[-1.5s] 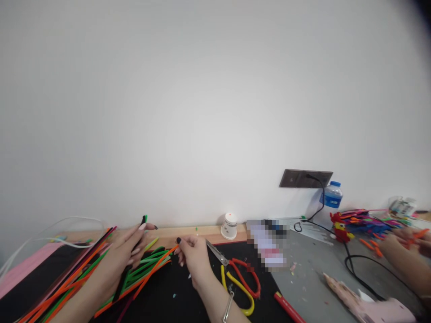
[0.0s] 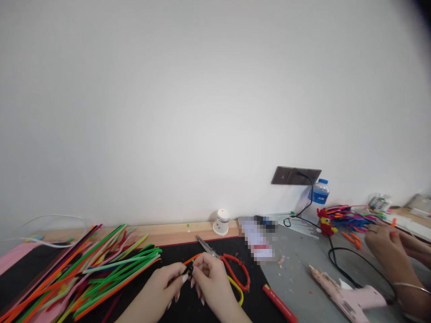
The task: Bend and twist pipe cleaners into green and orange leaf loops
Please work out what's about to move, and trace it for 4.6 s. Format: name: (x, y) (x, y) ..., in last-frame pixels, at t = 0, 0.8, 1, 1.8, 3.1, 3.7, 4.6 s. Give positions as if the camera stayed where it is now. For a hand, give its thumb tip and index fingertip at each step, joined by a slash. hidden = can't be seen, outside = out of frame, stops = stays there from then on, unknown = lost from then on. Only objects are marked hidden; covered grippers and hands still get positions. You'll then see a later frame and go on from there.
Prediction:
green pipe cleaner: hidden (145, 277) (159, 276) (184, 290) (188, 288) (187, 289) (182, 301)
black pipe cleaner: (185, 272) (175, 281) (176, 277) hidden hidden hidden hidden
orange pipe cleaner: (185, 263) (176, 262) stops
left hand: (188, 276)/(184, 289) (162, 247)/(162, 256) (176, 264)/(169, 277) (194, 288)/(183, 311) unknown
right hand: (192, 268)/(193, 272) (200, 259)/(205, 264) (194, 262)/(198, 252) (198, 272)/(199, 282) (192, 267)/(196, 277) (196, 264)/(199, 272) (184, 296)/(190, 290)

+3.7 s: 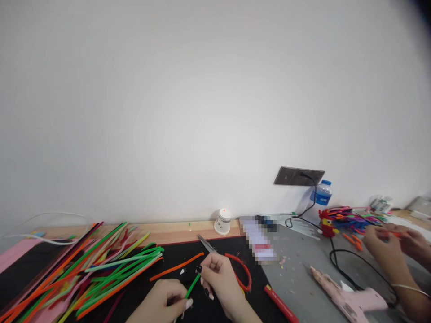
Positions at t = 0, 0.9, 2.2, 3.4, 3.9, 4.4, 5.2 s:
green pipe cleaner: (190, 290) (185, 300) (182, 294) (191, 275) (176, 258) (161, 249) (161, 250)
black pipe cleaner: hidden hidden hidden hidden hidden (187, 280) (184, 269)
left hand: (192, 299)/(182, 316) (178, 294)/(187, 301) (178, 288)/(185, 292) (197, 296)/(195, 291) (182, 268)/(180, 271) (172, 260)/(169, 259) (165, 258)/(161, 259)
right hand: (199, 265)/(202, 272) (186, 296)/(192, 290) (177, 312)/(189, 300) (187, 292)/(195, 286) (205, 275)/(198, 258) (206, 277)/(199, 273) (193, 285)/(190, 276)

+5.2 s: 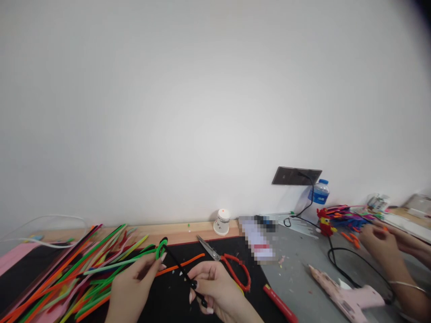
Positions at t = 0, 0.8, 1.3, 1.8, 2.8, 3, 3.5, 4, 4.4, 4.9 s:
green pipe cleaner: (160, 251) (177, 266) (184, 279) (191, 296) (189, 284) (189, 284) (189, 283) (187, 283) (182, 286) (184, 293)
black pipe cleaner: (182, 270) (184, 270) (191, 268) (198, 276) (196, 273) (196, 274) (192, 275) (191, 274) (190, 275) (190, 277)
left hand: (163, 260)/(160, 260) (174, 275)/(180, 261) (170, 286)/(190, 262) (177, 297)/(200, 281) (191, 280)/(197, 290) (189, 283)/(197, 280) (190, 280)/(196, 287) (188, 268)/(192, 290) (186, 283)/(194, 282) (187, 292)/(193, 296)
right hand: (192, 286)/(189, 277) (196, 276)/(197, 276) (202, 265)/(200, 272) (197, 275)/(202, 257) (198, 267)/(204, 266) (198, 267)/(204, 267) (197, 273)/(202, 271) (197, 270)/(204, 270) (196, 270)/(202, 269) (198, 277)/(200, 259)

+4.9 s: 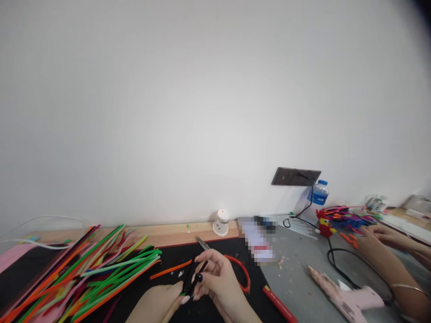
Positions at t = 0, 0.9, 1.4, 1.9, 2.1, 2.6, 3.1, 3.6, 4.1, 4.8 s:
green pipe cleaner: (182, 295) (180, 290) (179, 288) (183, 298) (184, 302) (189, 314) (183, 309) (177, 304) hidden hidden
black pipe cleaner: (189, 279) (189, 278) (189, 276) (189, 282) (191, 280) (195, 288) (193, 285) (194, 279) (187, 295) (189, 275)
left hand: (186, 294)/(192, 298) (180, 289)/(186, 288) (180, 286)/(187, 286) (187, 292)/(190, 304) (189, 287)/(191, 308) (190, 295)/(199, 315) unknown
right hand: (197, 278)/(200, 261) (199, 269)/(207, 270) (198, 270)/(201, 268) (194, 277)/(195, 275) (196, 276)/(196, 275) (198, 279)/(193, 276) (192, 279)/(195, 276) (194, 277)/(200, 266) (192, 297)/(191, 296) (196, 275)/(195, 272)

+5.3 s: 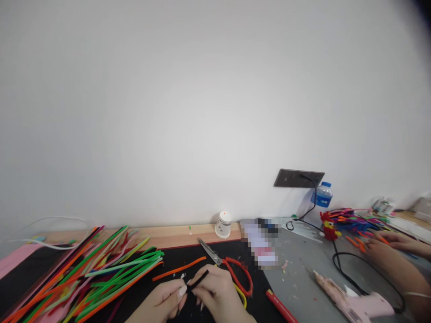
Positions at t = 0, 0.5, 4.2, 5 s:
green pipe cleaner: hidden (178, 313) (182, 310) (195, 308)
black pipe cleaner: (195, 283) (192, 291) (193, 281) (189, 285)
left hand: (188, 284)/(179, 306) (187, 297)/(181, 319) (193, 290)/(189, 309) (196, 291)/(192, 292)
right hand: (195, 289)/(185, 289) (187, 301)/(188, 305) (209, 256)/(206, 254) (189, 289)/(196, 284)

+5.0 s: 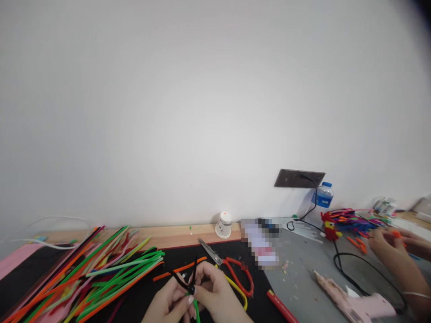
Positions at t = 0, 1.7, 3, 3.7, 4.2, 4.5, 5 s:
green pipe cleaner: (196, 308) (192, 294) (196, 297) (185, 294) (186, 303) (187, 285) (186, 278)
left hand: (197, 291)/(193, 292) (192, 281)/(191, 294) (195, 290)/(189, 300) (194, 287)/(192, 293) (189, 281)/(187, 288) (188, 279)/(189, 268) (187, 276)/(185, 279)
right hand: (189, 289)/(197, 284) (199, 270)/(202, 282) (195, 282)/(199, 284) (198, 271)/(203, 284) (193, 278)/(196, 292) (195, 277)/(200, 287) (199, 273)/(203, 281)

